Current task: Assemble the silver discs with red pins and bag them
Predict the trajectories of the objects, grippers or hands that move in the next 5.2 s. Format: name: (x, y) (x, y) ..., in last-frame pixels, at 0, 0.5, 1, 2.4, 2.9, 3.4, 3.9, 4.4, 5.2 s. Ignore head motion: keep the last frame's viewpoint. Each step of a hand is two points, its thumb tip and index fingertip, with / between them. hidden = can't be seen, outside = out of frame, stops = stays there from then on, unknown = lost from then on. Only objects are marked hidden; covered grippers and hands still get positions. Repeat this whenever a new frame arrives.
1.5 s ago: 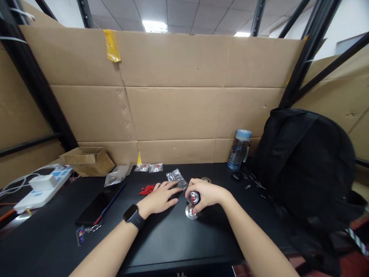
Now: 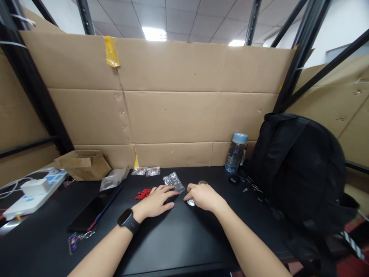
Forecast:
small clear plastic bag: (174, 182) (174, 182) (174, 182) (174, 182) (174, 182) (179, 187) (179, 187) (178, 187) (179, 193)
silver disc pair with red pins: (191, 202) (192, 204) (189, 201) (193, 185) (192, 193) (187, 190) (185, 190) (184, 190) (178, 188)
left hand: (173, 205)/(180, 194) (173, 204)/(177, 196) (174, 204)/(178, 195) (173, 205)/(180, 196) (182, 212)/(189, 201) (181, 212)/(188, 202) (180, 213)/(187, 203) (179, 210)/(187, 203) (167, 195)/(174, 190)
right hand: (192, 198)/(185, 202) (199, 206)/(187, 204) (193, 200)/(184, 199) (194, 193)/(189, 184) (194, 202)/(192, 195) (187, 199)/(187, 193) (186, 198)/(185, 193) (184, 194)/(184, 187) (188, 188)/(184, 185)

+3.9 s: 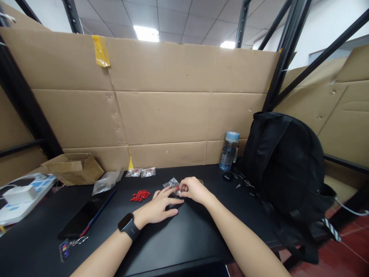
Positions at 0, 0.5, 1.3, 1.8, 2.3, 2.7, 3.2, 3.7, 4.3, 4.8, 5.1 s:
silver disc pair with red pins: (180, 189) (179, 190) (173, 188) (173, 187) (172, 184) (172, 186) (173, 191) (173, 191) (171, 183) stops
left hand: (176, 212)/(183, 201) (175, 209)/(183, 202) (163, 195)/(169, 190) (167, 191)/(168, 192) (167, 188)/(167, 190) (165, 188)/(166, 179) (165, 191)/(170, 189) (170, 195)/(171, 191) (166, 184)/(167, 184) (167, 187)/(167, 184) (165, 183)/(165, 185)
right hand: (181, 196)/(181, 192) (179, 193)/(180, 186) (184, 187)/(179, 184) (182, 191)/(179, 186) (181, 186)/(179, 187) (181, 189)/(179, 181) (181, 188)/(176, 190) (178, 193)/(171, 190) (174, 186)/(175, 181) (176, 182)/(177, 180) (175, 186)/(175, 188)

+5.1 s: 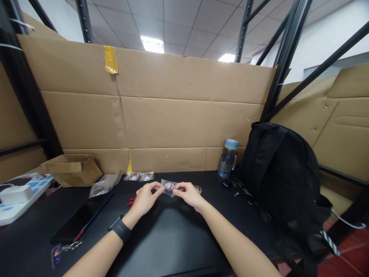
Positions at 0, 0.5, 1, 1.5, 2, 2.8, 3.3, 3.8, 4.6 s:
small clear plastic bag: (168, 188) (169, 188) (169, 188) (174, 192) (171, 186) (160, 174) stops
silver disc pair with red pins: (169, 187) (170, 188) (169, 188) (174, 192) (171, 186) (160, 175) stops
silver disc: (198, 189) (198, 189) (198, 189) hidden hidden (196, 190) (195, 191) (188, 186) (172, 188)
left hand: (164, 188)/(164, 190) (166, 191)/(166, 190) (165, 190)/(163, 187) (169, 200)/(174, 194) (172, 197)/(174, 190) (142, 190)/(143, 189) (143, 197)/(143, 197) (148, 188)/(147, 190) (168, 187)/(169, 189)
right hand: (173, 191)/(173, 193) (175, 186)/(175, 194) (173, 190)/(175, 194) (179, 193)/(179, 196) (185, 187)/(185, 184) (197, 195)/(191, 188) (195, 195)/(192, 187) (188, 194)/(185, 184) (171, 197)/(173, 182)

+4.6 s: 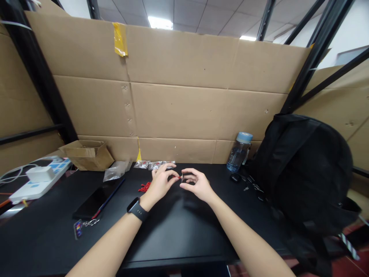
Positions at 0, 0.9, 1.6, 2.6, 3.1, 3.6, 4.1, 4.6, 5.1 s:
silver disc: (182, 178) (182, 178) (182, 181) (184, 195) stops
red pin: (179, 178) (181, 178) (183, 181) (185, 193) stops
left hand: (178, 177)/(179, 178) (179, 178)/(180, 179) (181, 179)/(181, 181) (157, 170)/(160, 171) (155, 183)/(156, 182) (156, 188)/(157, 185) (168, 188)/(169, 187) (165, 187)/(166, 187) (166, 183)/(168, 185)
right hand: (181, 186)/(182, 172) (182, 181)/(183, 181) (183, 182)/(183, 185) unknown

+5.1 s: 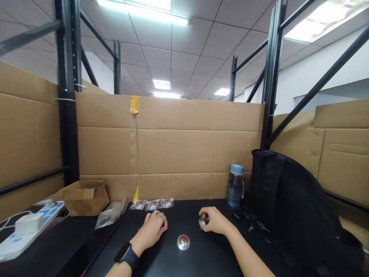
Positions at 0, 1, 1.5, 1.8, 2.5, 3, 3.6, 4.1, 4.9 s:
silver disc: (204, 220) (185, 215) (182, 218) (181, 217) (180, 218) (179, 216) (181, 221) (181, 230) (172, 234)
red pin: (167, 228) (178, 218) (179, 219) (179, 218) (177, 219) (178, 216) (181, 221) hidden hidden
left hand: (164, 227)/(166, 230) (177, 217)/(178, 217) (178, 218)/(180, 220) (177, 218)/(179, 219) (176, 219)/(181, 219) (176, 217)/(179, 217) (178, 216)/(181, 216) (181, 230)/(183, 229) (171, 226)/(172, 231)
right hand: (205, 230)/(200, 218) (185, 226)/(184, 210) (180, 231)/(180, 211) (180, 230)/(180, 210) (180, 230)/(181, 208) (184, 218)/(182, 219) (184, 220)/(184, 224) (185, 222)/(183, 225) (186, 238)/(183, 241)

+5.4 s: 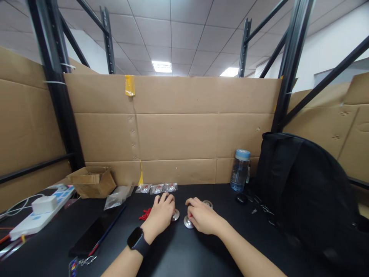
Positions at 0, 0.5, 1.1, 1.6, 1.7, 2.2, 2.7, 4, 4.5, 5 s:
silver disc: (188, 222) (190, 193) (185, 196) (184, 198) (185, 199) (185, 202) (183, 201) (189, 200) (192, 197) (197, 194)
silver disc: (175, 215) (182, 201) (182, 197) (183, 198) (183, 199) (184, 202) (183, 201) (188, 200) (190, 197) (195, 194)
red pin: (190, 205) (193, 193) (188, 196) (187, 198) (187, 198) hidden hidden (192, 200) (195, 196) (200, 193)
red pin: hidden (180, 200) (180, 197) (180, 197) (181, 198) (181, 200) (180, 200) (184, 202) (187, 199) (192, 197)
small clear plastic bag: hidden hidden hidden hidden hidden hidden hidden (122, 192) (134, 179) (185, 209)
left hand: (171, 208)/(175, 210) (177, 199)/(180, 202) (179, 196)/(180, 200) (180, 197)/(181, 199) (180, 197)/(181, 199) (181, 199)/(182, 202) (182, 202)/(183, 202) (124, 191)/(118, 191) (139, 183)/(138, 184) (189, 217)/(187, 220)
right hand: (192, 217)/(191, 220) (194, 193)/(193, 197) (190, 196)/(189, 198) (187, 199)/(188, 200) (187, 198)/(189, 200) (187, 201)/(184, 193) (186, 202)/(184, 193) (189, 208)/(187, 193) (192, 205)/(191, 190) (197, 202)/(194, 190)

